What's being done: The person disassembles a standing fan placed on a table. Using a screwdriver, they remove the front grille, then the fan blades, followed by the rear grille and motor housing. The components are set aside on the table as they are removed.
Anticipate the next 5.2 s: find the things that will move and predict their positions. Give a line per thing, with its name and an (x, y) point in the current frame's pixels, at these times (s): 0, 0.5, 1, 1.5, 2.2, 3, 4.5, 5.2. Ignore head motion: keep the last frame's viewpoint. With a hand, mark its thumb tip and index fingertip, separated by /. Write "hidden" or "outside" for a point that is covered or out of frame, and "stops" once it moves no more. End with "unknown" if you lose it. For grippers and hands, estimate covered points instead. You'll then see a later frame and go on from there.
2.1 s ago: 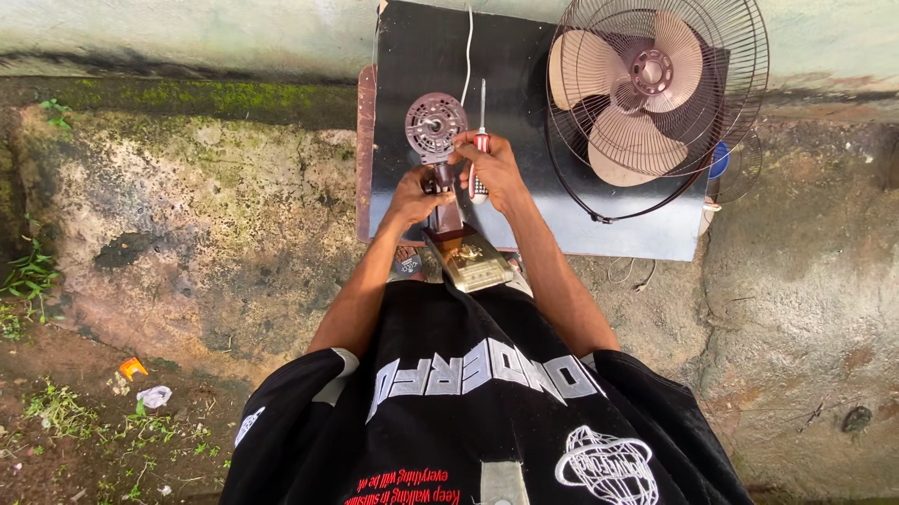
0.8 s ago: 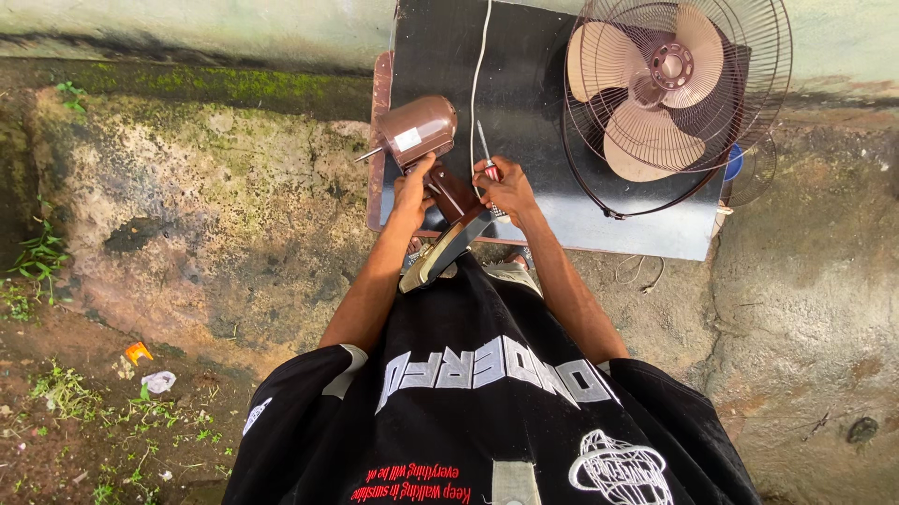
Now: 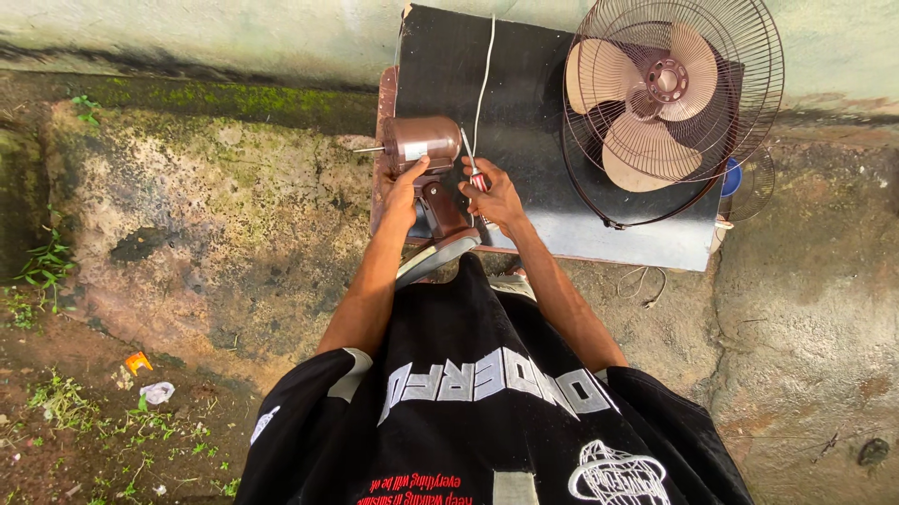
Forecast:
brown fan motor with base: (435, 201) (397, 177) (408, 177) (410, 181) (409, 177) (433, 173) (444, 151) (455, 132)
red and white screwdriver: (476, 177) (491, 163) (508, 164) (506, 169) (500, 158) (496, 138) (503, 194) (513, 173)
left hand: (426, 158)/(407, 155) (449, 141)/(398, 111) (468, 168)/(443, 116) (476, 174)/(453, 105) (474, 166)/(431, 106) (453, 170)/(437, 158) (458, 229)/(463, 183) (448, 193)/(455, 184)
right hand: (460, 187)/(464, 160) (473, 169)/(477, 147) (487, 164)/(491, 156) (492, 176)/(494, 157) (478, 153)/(490, 145) (478, 132)/(488, 120) (486, 193)/(490, 199) (494, 154)/(503, 166)

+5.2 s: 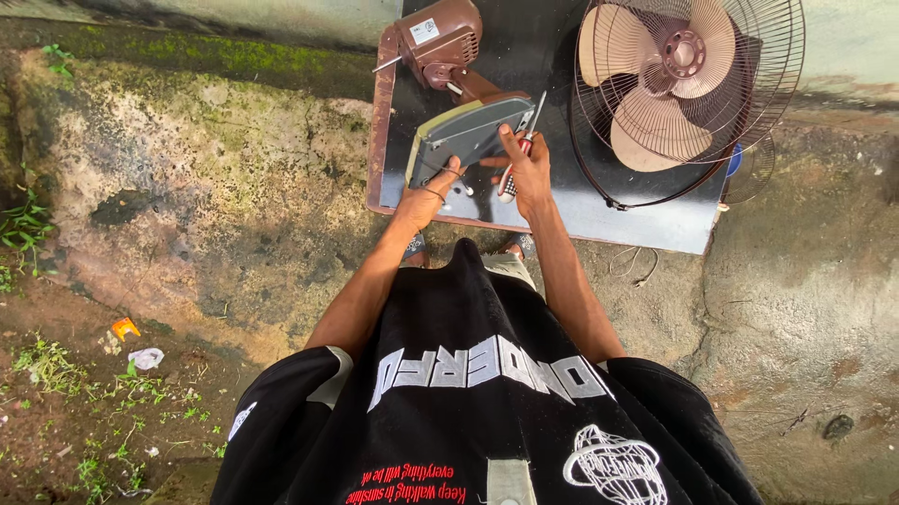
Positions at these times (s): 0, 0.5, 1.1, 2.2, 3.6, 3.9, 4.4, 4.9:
brown fan motor with base: (464, 101) (465, 94) (472, 105) (472, 124) (476, 130) (476, 130) (489, 135) (488, 141)
red and white screwdriver: (523, 147) (535, 135) (544, 131) (531, 98) (537, 108) (531, 108) (544, 103) (527, 91)
left hand: (453, 166)/(460, 157) (419, 189)/(423, 136) (448, 182)/(438, 139) (472, 85)/(475, 65) (488, 95)/(471, 52) (486, 93)/(475, 58) (496, 96)/(494, 64) (496, 95)/(496, 68)
right hand: (505, 126)/(513, 139) (506, 127)/(527, 130) (516, 108)/(534, 122) (470, 121)/(525, 85) (533, 114)/(548, 94) (529, 116)/(541, 100) (531, 95)/(569, 104) (505, 111)/(526, 51)

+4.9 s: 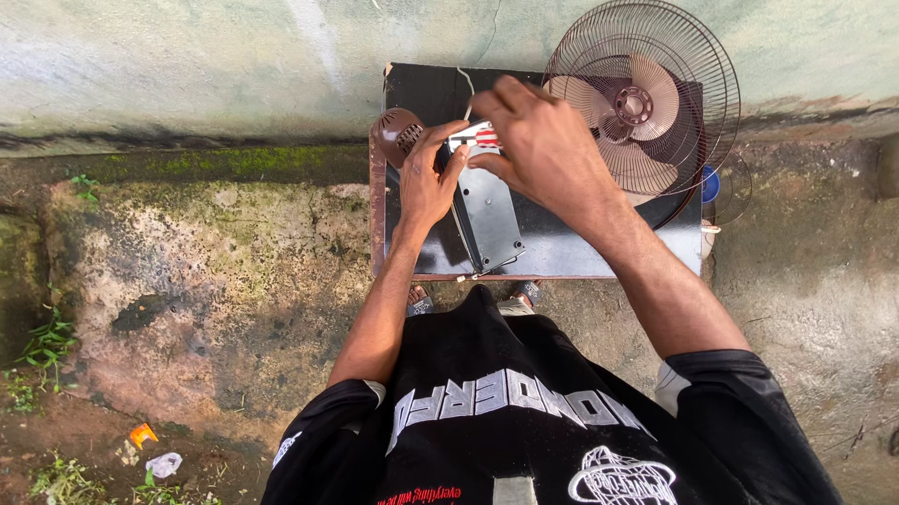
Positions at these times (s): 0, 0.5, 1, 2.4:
right hand: (476, 156)/(485, 106) (494, 138)/(481, 101) (478, 145)/(485, 92) (489, 139)/(514, 90)

